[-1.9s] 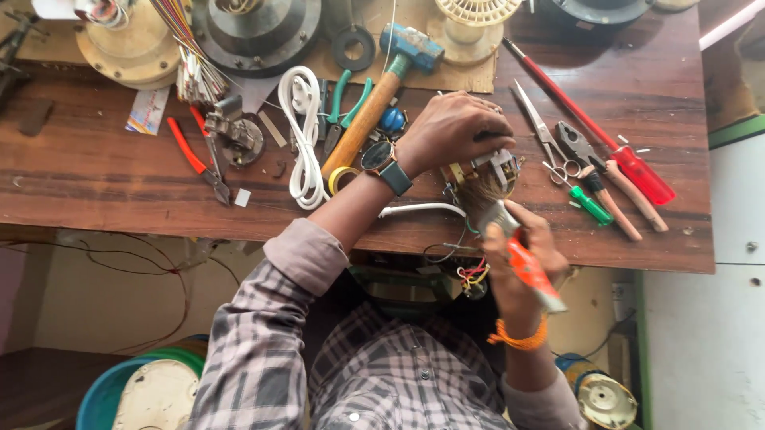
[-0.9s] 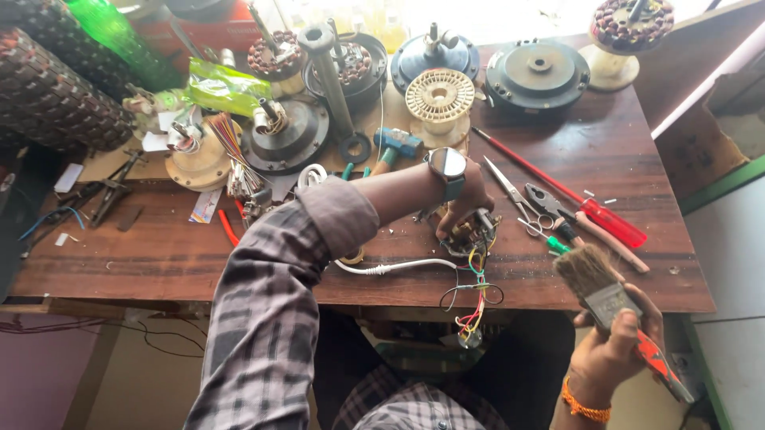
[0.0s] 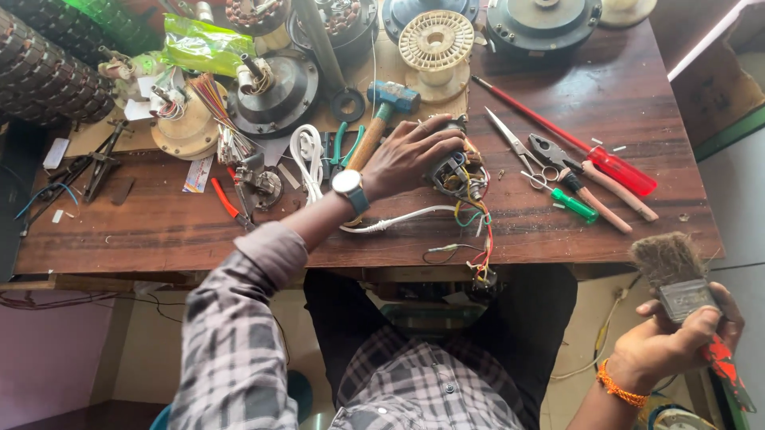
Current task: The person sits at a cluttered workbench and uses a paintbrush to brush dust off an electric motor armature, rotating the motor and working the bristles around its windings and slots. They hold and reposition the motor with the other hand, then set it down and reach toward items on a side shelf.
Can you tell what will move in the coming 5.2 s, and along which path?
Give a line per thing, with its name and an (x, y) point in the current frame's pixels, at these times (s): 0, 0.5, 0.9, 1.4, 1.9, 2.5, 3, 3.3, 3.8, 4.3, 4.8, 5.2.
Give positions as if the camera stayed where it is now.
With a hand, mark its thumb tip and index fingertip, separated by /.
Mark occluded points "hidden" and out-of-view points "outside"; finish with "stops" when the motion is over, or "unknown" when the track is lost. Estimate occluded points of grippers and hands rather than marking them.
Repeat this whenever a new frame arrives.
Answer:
paintbrush with orange handle: (692, 311) (613, 307) (593, 308) (566, 276) (534, 220) (527, 244) (497, 246) (487, 262) (590, 289) (662, 313) (644, 337) (569, 275)
electric motor with attached wires: (452, 165) (455, 170) (450, 172) (453, 178) (453, 173) (455, 170) (456, 165) (455, 164) (452, 176) (450, 173) (433, 162) (442, 166)
left hand: (438, 176)/(463, 143) (435, 188)/(463, 161) (418, 183)/(462, 159) (478, 143)/(461, 120) (462, 127)/(465, 126) (468, 123)/(472, 132) (471, 116)/(466, 139) (470, 114)/(464, 141) (479, 131)/(469, 138) (468, 152)/(469, 145) (404, 129)/(415, 124) (403, 147)/(415, 134)
right hand: (711, 314)/(713, 293) (621, 304)/(620, 287) (599, 306)/(597, 286) (561, 272)/(574, 246) (531, 209)/(537, 198) (523, 236)/(523, 215) (486, 234)/(499, 217) (463, 253)/(482, 229) (595, 283)/(602, 262) (668, 315)/(673, 298) (651, 337)/(653, 316) (563, 270)/(573, 254)

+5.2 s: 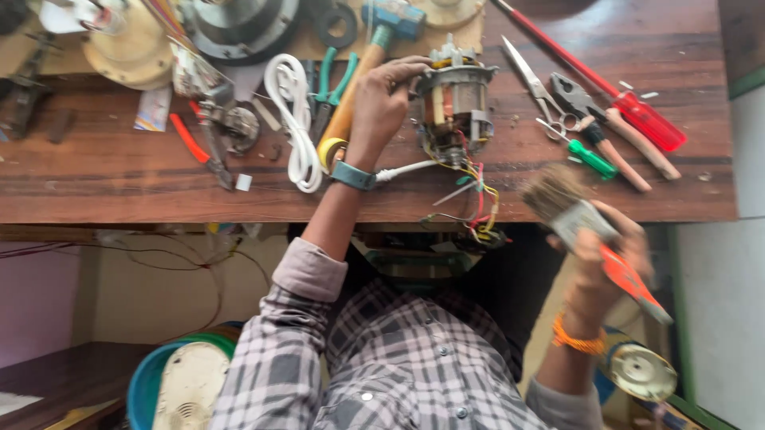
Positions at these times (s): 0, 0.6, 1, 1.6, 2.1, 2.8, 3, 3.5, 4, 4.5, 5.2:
paintbrush with orange handle: (591, 234) (557, 171) (562, 188) (546, 200) (482, 228) (614, 276) (614, 303) (496, 195) (508, 205) (578, 169) (619, 93)
left hand: (410, 79)/(424, 63) (470, 125)/(427, 57) (470, 128)/(428, 56) (457, 125)/(417, 58) (461, 124)/(421, 57) (442, 176)/(467, 158) (437, 175)/(449, 167) (431, 177)/(435, 169) (437, 169)/(433, 165) (435, 169)/(429, 170) (431, 172)/(427, 172)
right hand: (586, 230)/(597, 212) (563, 160)/(568, 147) (573, 182)/(565, 161) (529, 196)/(548, 169) (489, 225)/(483, 201) (621, 280)/(627, 260) (619, 309)/(631, 284) (487, 186)/(512, 168) (479, 201)/(497, 176) (541, 181)/(538, 161) (597, 98)/(602, 92)

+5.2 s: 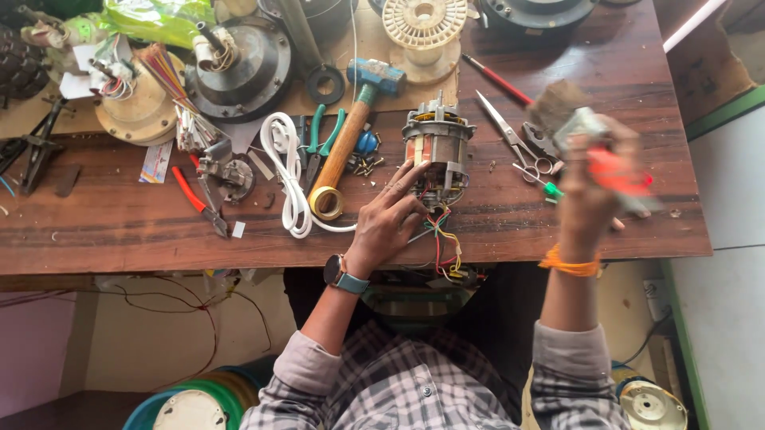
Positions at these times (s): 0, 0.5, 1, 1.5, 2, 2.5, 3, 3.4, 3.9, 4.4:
paintbrush with orange handle: (588, 141) (551, 135) (516, 188) (525, 210) (586, 240) (574, 248) (577, 235) (576, 239) (576, 244) (570, 242)
left hand: (420, 215)/(415, 216) (427, 214)/(423, 212) (428, 219)/(427, 216) (419, 208)/(420, 180) (405, 195)/(407, 186) (414, 197)/(430, 168) (412, 196)/(431, 178) (410, 189)/(431, 177) (416, 185)/(415, 151) (418, 180)/(412, 161)
right hand: (568, 145)/(573, 140) (537, 135)/(556, 124) (508, 190)/(513, 176) (506, 203)/(509, 201) (581, 247)/(602, 216) (564, 250)/(586, 226) (569, 235)/(587, 221) (569, 240)/(587, 228) (569, 247)/(586, 235) (562, 244)/(580, 231)

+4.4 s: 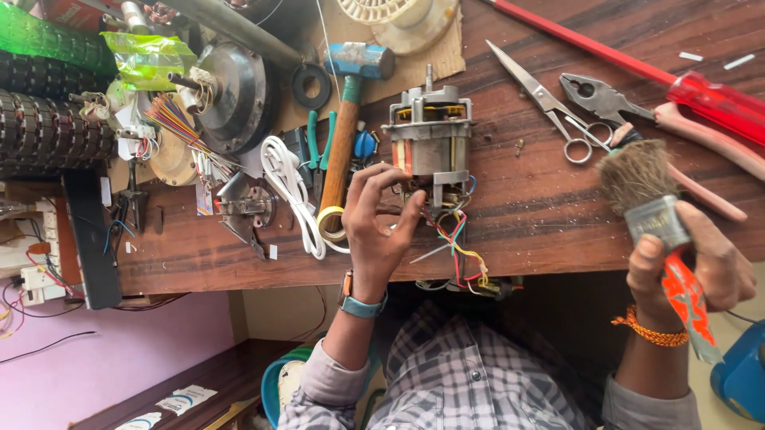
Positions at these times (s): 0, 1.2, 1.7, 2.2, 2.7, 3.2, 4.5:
paintbrush with orange handle: (661, 236) (641, 229) (639, 227) (635, 220) (653, 211) (663, 205) (668, 204)
electric motor with attached wires: (430, 148) (431, 142) (431, 139) (427, 135) (438, 132) stops
left hand: (420, 192)/(404, 174) (419, 189)/(402, 168) (415, 183)/(404, 164) (408, 176)/(395, 158) (416, 194)/(411, 185) (435, 179)/(421, 145) (428, 177)/(418, 147)
right hand: (646, 243)/(683, 216) (625, 235)/(653, 208) (621, 236)/(651, 207) (625, 228)/(652, 202) (640, 224)/(670, 191) (642, 214)/(686, 172) (647, 218)/(691, 182)

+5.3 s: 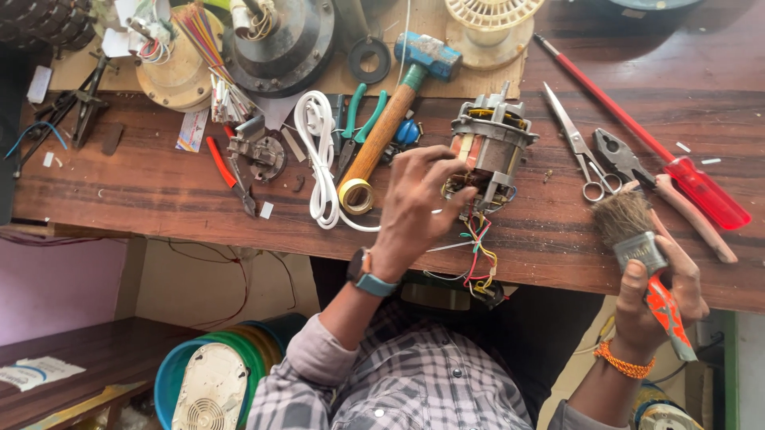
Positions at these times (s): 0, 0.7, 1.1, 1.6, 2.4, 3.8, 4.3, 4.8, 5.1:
paintbrush with orange handle: (643, 264) (647, 261) (648, 261) (650, 262) (654, 259) (669, 254) (646, 236) (623, 220) (612, 211)
electric motor with attached wires: (488, 152) (452, 153) stops
left hand: (474, 190)/(463, 162) (447, 213)/(440, 201) (434, 231)/(427, 222) (419, 236)/(414, 230) (417, 227)/(411, 220) (418, 248)/(411, 246) (438, 197)/(437, 180) (148, 415)/(142, 392) (265, 267)/(293, 226)
right hand: (631, 266)/(661, 242) (635, 267)/(666, 246) (638, 263)/(667, 243) (640, 258)/(670, 239) (644, 258)/(677, 236) (665, 251)/(695, 234) unknown

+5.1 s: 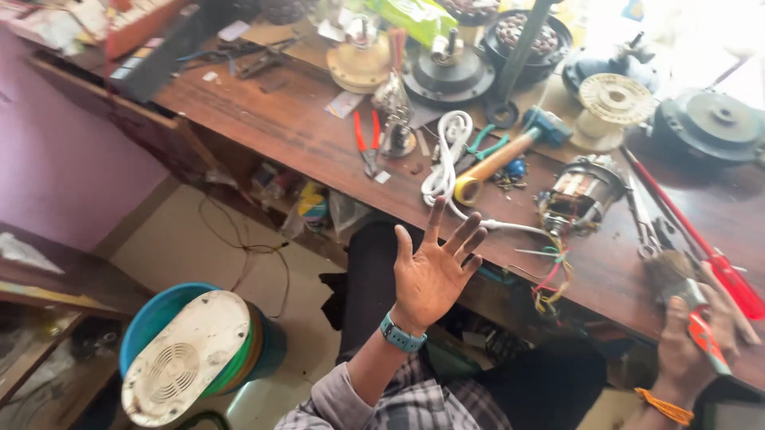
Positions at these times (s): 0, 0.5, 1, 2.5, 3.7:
paintbrush with orange handle: (690, 303) (699, 307) (681, 297) (683, 308) (668, 285)
left hand: (393, 225)/(440, 199) (398, 226)/(439, 213) (392, 222)/(436, 212) (327, 171)/(352, 161) (280, 274)/(363, 201)
right hand: (674, 299)/(695, 293) (692, 298)/(736, 292) (663, 288)/(693, 281) (675, 299)/(695, 294) (666, 282)/(681, 290)

